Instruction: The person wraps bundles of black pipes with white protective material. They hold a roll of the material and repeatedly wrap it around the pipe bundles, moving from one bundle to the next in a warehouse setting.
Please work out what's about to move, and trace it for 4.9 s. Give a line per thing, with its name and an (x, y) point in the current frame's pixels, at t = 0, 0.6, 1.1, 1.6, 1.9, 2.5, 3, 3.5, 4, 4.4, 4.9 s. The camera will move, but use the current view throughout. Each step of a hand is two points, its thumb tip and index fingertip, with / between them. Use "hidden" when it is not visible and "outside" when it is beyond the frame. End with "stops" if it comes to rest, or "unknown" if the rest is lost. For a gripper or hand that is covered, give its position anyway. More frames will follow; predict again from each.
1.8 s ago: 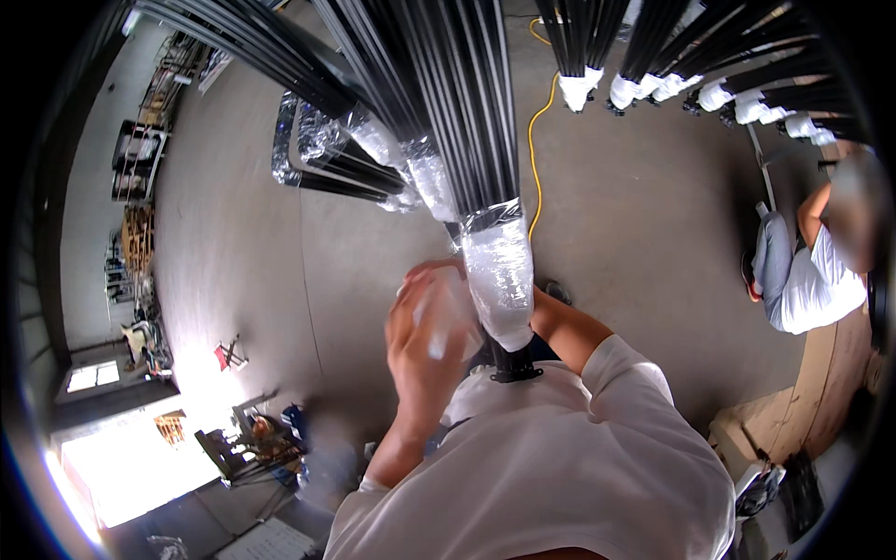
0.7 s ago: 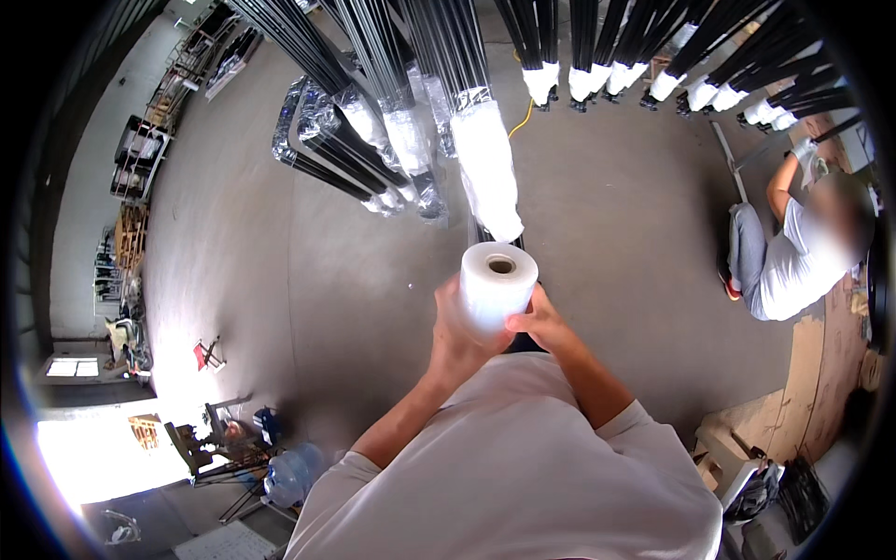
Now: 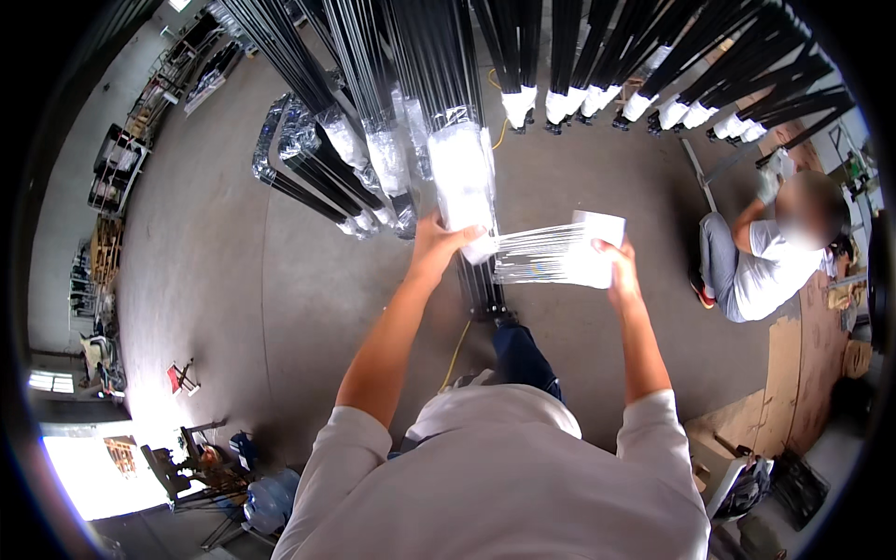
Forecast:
roll of clear stretch film: (598, 249) (382, 298) (387, 324) (422, 336) (428, 335) (414, 328) (445, 328) (485, 333) (582, 288) (407, 320) (407, 322)
bundle of bent black pipes: (456, 140) (437, 141) (437, 141) (436, 157) (436, 154) (448, 149) (449, 146) (460, 146) (456, 149) (428, 153) (433, 165)
left hand: (483, 228)/(470, 211) (400, 305)/(355, 269) (408, 335)/(372, 310) (416, 341)/(421, 325) (414, 358)/(429, 323) (396, 349)/(411, 311) (471, 355)/(441, 301) (435, 346)/(442, 291) (487, 242)/(476, 226) (461, 254)/(449, 238) (410, 356)/(408, 310)
right hand: (594, 244)/(595, 228) (417, 276)/(399, 274) (429, 258)/(413, 245) (495, 226)/(435, 246) (494, 226)/(435, 245) (499, 223)/(445, 241) (494, 244)/(473, 236) (477, 360)/(495, 297) (584, 282)/(584, 260) (421, 289)/(404, 285) (426, 318)/(397, 300)

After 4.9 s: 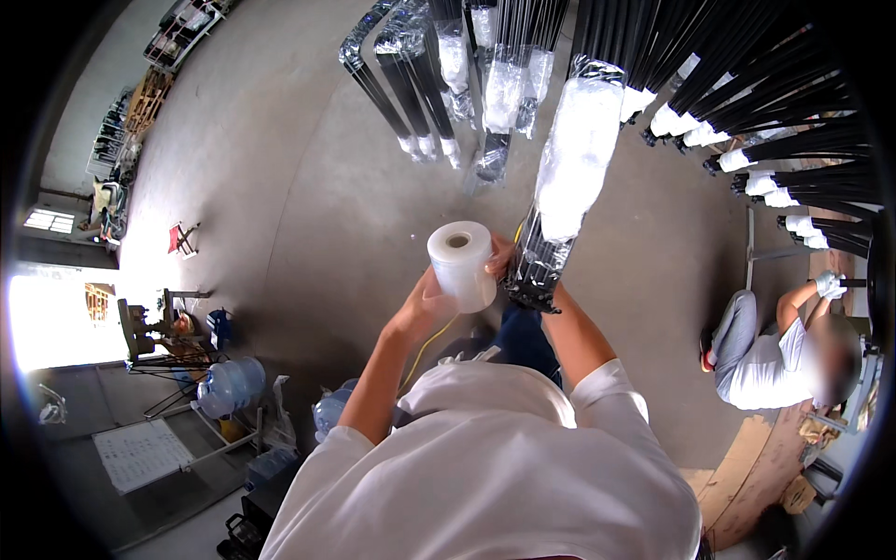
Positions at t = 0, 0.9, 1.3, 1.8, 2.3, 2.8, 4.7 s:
roll of clear stretch film: (462, 266) (489, 330) (536, 339) (577, 353) (496, 295) (483, 296) (580, 342)
bundle of bent black pipes: (588, 109) (588, 109) (588, 109) (606, 123) (607, 120) (601, 115) (601, 115)
left hand: (456, 304)/(466, 254) (489, 383)/(500, 309) (520, 379)/(519, 308) (576, 243)/(576, 228) (570, 263)/(564, 250) (471, 297)/(467, 270) (519, 261)/(546, 246)
right hand: (486, 269)/(457, 239) (524, 258)/(502, 230) (537, 358)/(558, 310) (563, 375)/(606, 315) (533, 253)/(512, 244) (526, 278)/(489, 258) (575, 356)/(604, 265)

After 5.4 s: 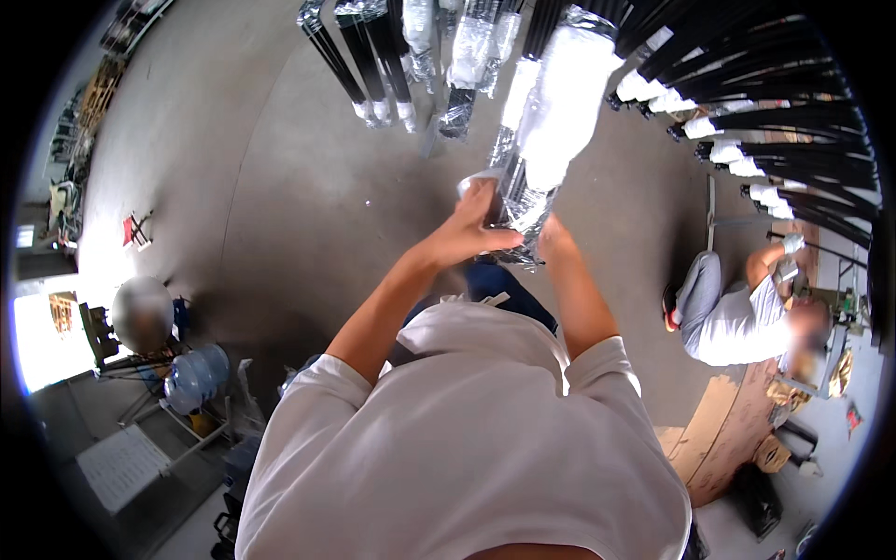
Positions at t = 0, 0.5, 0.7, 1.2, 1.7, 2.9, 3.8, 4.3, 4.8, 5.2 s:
roll of clear stretch film: (479, 188) (495, 268) (499, 269) (518, 262) (533, 298) (386, 216) (493, 187) (536, 178) (550, 178) (560, 196)
bundle of bent black pipes: (573, 77) (579, 78) (583, 80) (576, 93) (561, 88) (512, 53) (543, 75) (516, 65) (545, 62) (561, 67)
left hand: (518, 241)/(508, 181) (517, 248)/(529, 196) (520, 247)/(531, 203) (525, 231)/(532, 201) (517, 217)/(519, 190) (399, 232)/(377, 191) (478, 198)/(495, 167) (482, 216)/(495, 176) (524, 200)/(530, 157) (515, 191)/(523, 166)
right hand: (505, 176)/(480, 185) (508, 215)/(485, 211) (535, 237)/(502, 224) (530, 281)/(552, 250) (553, 337)/(561, 258) (527, 145)/(460, 151) (541, 188)/(533, 168) (536, 200)/(519, 166) (546, 192)/(534, 172) (561, 194)/(552, 165)

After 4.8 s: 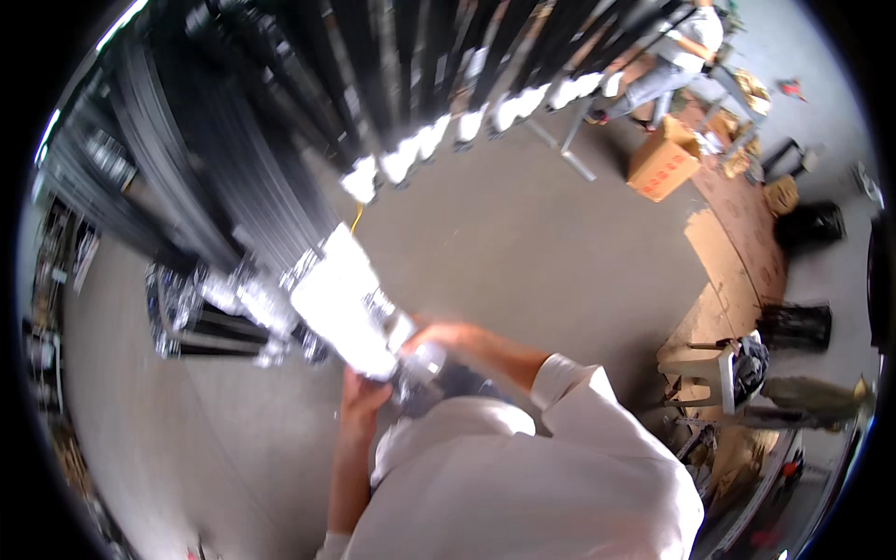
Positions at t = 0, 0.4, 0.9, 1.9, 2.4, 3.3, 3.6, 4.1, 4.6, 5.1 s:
roll of clear stretch film: (399, 333) (419, 335) (441, 323) (460, 403) (507, 387) (366, 130) (341, 126) (313, 69) (296, 33) (394, 187)
bundle of bent black pipes: (308, 273) (321, 259) (319, 260) (309, 269) (286, 241) (177, 195) stops
bundle of bent black pipes: (329, 119) (329, 119) (329, 119) (329, 119) (329, 119) (271, 65) (279, 61) (300, 37) (309, 56) (319, 98)
left hand: (389, 391)/(370, 344) (385, 377)/(374, 350) (379, 374)/(368, 351) (374, 387)/(388, 352) (344, 337)/(340, 320) (298, 132)/(287, 121) (300, 130)/(309, 139) (287, 77)/(301, 87) (270, 48)/(287, 60) (321, 169)/(326, 163)
right hand: (404, 351)/(388, 337) (416, 338)/(394, 317) (448, 305)/(414, 309) (493, 389)/(406, 372) (543, 376)/(490, 361) (373, 132)/(358, 91) (344, 137)/(333, 105) (322, 58)/(316, 43) (294, 9)/(294, 14) (424, 150)/(380, 161)

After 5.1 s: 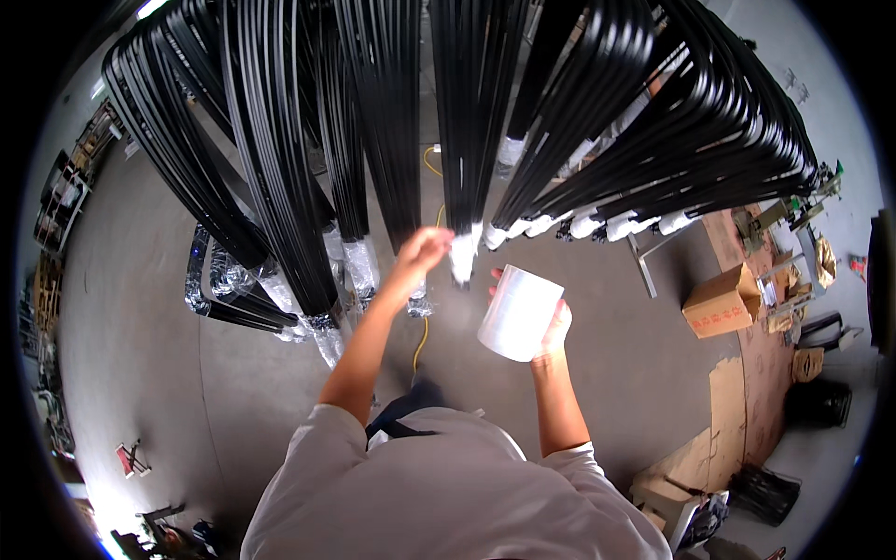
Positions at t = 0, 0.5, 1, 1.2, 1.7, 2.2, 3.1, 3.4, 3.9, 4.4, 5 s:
roll of clear stretch film: (519, 314) (538, 319) (530, 341) (511, 343) (501, 340) (531, 327) (520, 330) (522, 320) (537, 289) (512, 303) (534, 345)
bundle of bent black pipes: (470, 126) (470, 126) (470, 126) (470, 126) (470, 126) (470, 126) (470, 126) (470, 126) (473, 169) (465, 219) (502, 265)
left hand: (447, 244)/(452, 234) (469, 294)/(472, 279) (492, 344)/(512, 338) (478, 349)/(490, 342) (467, 342)/(468, 332) (501, 330)/(503, 328) (495, 312)/(494, 306) (474, 294)/(465, 287) (468, 282)/(458, 265) (463, 327)/(459, 304) (469, 342)/(456, 327)
right hand: (567, 299)/(513, 271) (580, 313)/(533, 286) (519, 318)/(496, 307) (503, 321)/(476, 313) (497, 320)/(466, 317) (522, 311)/(495, 308) (536, 340)/(517, 306) (545, 319)/(518, 301) (571, 265)/(517, 257) (541, 293)/(492, 278) (564, 345)/(516, 305)

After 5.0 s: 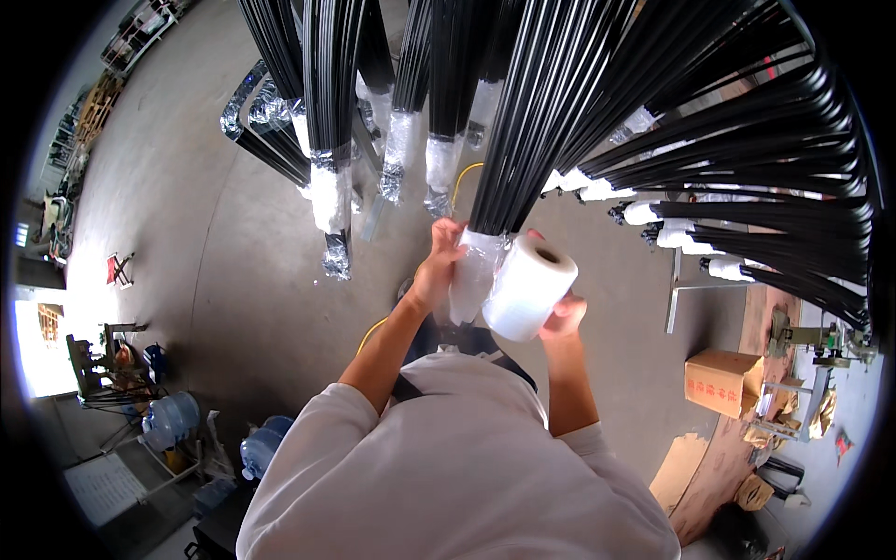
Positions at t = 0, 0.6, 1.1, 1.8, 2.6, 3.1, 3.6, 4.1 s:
roll of clear stretch film: (529, 287) (497, 308) (538, 318) (493, 303) (513, 304) (508, 223) (506, 213) (544, 225)
bundle of bent black pipes: (525, 154) (519, 167) (515, 168) (508, 179) (532, 168) (546, 173) (532, 165) (532, 165)
left hand: (464, 250)/(459, 230) (479, 271)/(483, 272) (473, 251)/(473, 258) (450, 239)/(452, 246) (484, 236)/(500, 234) (489, 243)/(490, 239) (494, 239)/(501, 215) (533, 249)/(548, 246)
right hand: (560, 303)/(531, 237) (489, 339)/(531, 269) (526, 312)/(587, 295) (460, 309)/(546, 261) (485, 306)/(550, 280) (526, 251)/(539, 209) (535, 248)/(528, 199) (536, 263)/(537, 230)

